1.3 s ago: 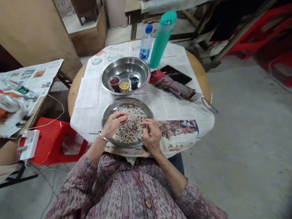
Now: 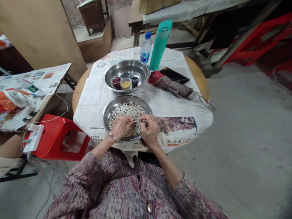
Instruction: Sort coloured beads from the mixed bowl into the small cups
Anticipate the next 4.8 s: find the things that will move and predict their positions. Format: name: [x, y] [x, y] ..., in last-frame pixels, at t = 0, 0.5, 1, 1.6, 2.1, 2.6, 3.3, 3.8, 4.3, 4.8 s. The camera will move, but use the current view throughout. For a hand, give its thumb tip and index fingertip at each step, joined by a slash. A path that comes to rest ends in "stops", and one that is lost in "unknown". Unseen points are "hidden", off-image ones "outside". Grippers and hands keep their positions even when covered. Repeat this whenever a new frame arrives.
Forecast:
left hand: [130, 122]/[132, 122] [126, 120]/[127, 121] [127, 116]/[129, 119] [127, 124]/[130, 123] [129, 125]/[131, 124] [127, 124]/[129, 123] [126, 123]/[127, 123] stops

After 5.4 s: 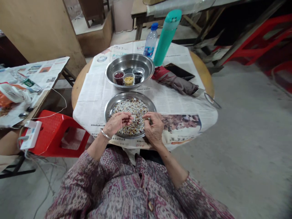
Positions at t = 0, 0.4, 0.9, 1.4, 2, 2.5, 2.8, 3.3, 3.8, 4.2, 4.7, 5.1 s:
left hand: [129, 116]/[133, 117] [135, 123]/[138, 122] [137, 124]/[139, 122] [137, 123]/[138, 124] [133, 120]/[134, 122] [133, 119]/[136, 119] [136, 124]/[138, 123] [136, 120]/[137, 122] [137, 122]/[140, 121] [137, 122]/[139, 123] [133, 118]/[134, 120] [133, 122]/[136, 121]

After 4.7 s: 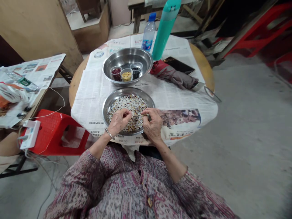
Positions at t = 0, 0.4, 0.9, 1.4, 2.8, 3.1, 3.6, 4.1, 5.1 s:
left hand: [131, 115]/[132, 117] [131, 119]/[135, 118] [137, 119]/[138, 118] [128, 113]/[129, 115] [131, 122]/[132, 123] [127, 118]/[130, 119] [133, 124]/[134, 124] [130, 118]/[130, 119] [125, 126]/[127, 125]

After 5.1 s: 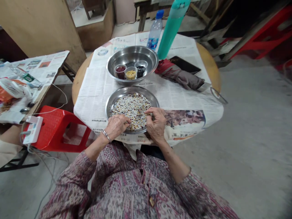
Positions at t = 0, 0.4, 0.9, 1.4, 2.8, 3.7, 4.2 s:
handful of dark red beads: hidden hidden hidden [123, 118] [113, 114] [119, 112] [121, 112]
left hand: [128, 124]/[130, 124] [128, 123]/[130, 123] [127, 118]/[127, 117] [125, 112]/[125, 114] [112, 107]/[112, 110] [115, 106]/[118, 107] [117, 106]/[122, 104]
right hand: [149, 116]/[145, 115] [143, 116]/[140, 115] [131, 120]/[129, 121] [133, 116]/[132, 117] [128, 110]/[126, 111] [132, 108]/[130, 107] [127, 106]/[125, 103]

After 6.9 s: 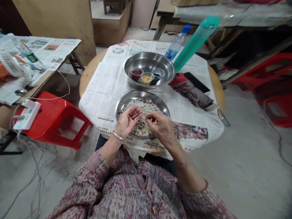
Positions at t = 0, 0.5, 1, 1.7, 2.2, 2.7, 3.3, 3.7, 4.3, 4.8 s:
right hand: [147, 120]/[144, 120] [145, 122]/[143, 123] [144, 121]/[145, 117] [139, 115]/[138, 115] [149, 114]/[147, 113] [145, 123]/[140, 123] [145, 118]/[143, 119] [147, 113]/[144, 113] [141, 121]/[138, 122] [149, 121]/[144, 120]

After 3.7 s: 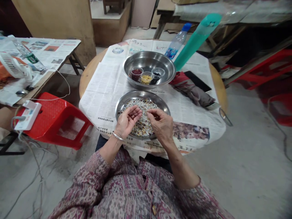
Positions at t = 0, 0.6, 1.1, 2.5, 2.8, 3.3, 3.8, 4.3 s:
right hand: [147, 113]/[144, 113] [141, 121]/[138, 122] [149, 121]/[144, 120] [148, 120]/[145, 120] [147, 114]/[144, 115] [152, 120]/[148, 122] [150, 130]/[150, 134] [150, 127]/[147, 129]

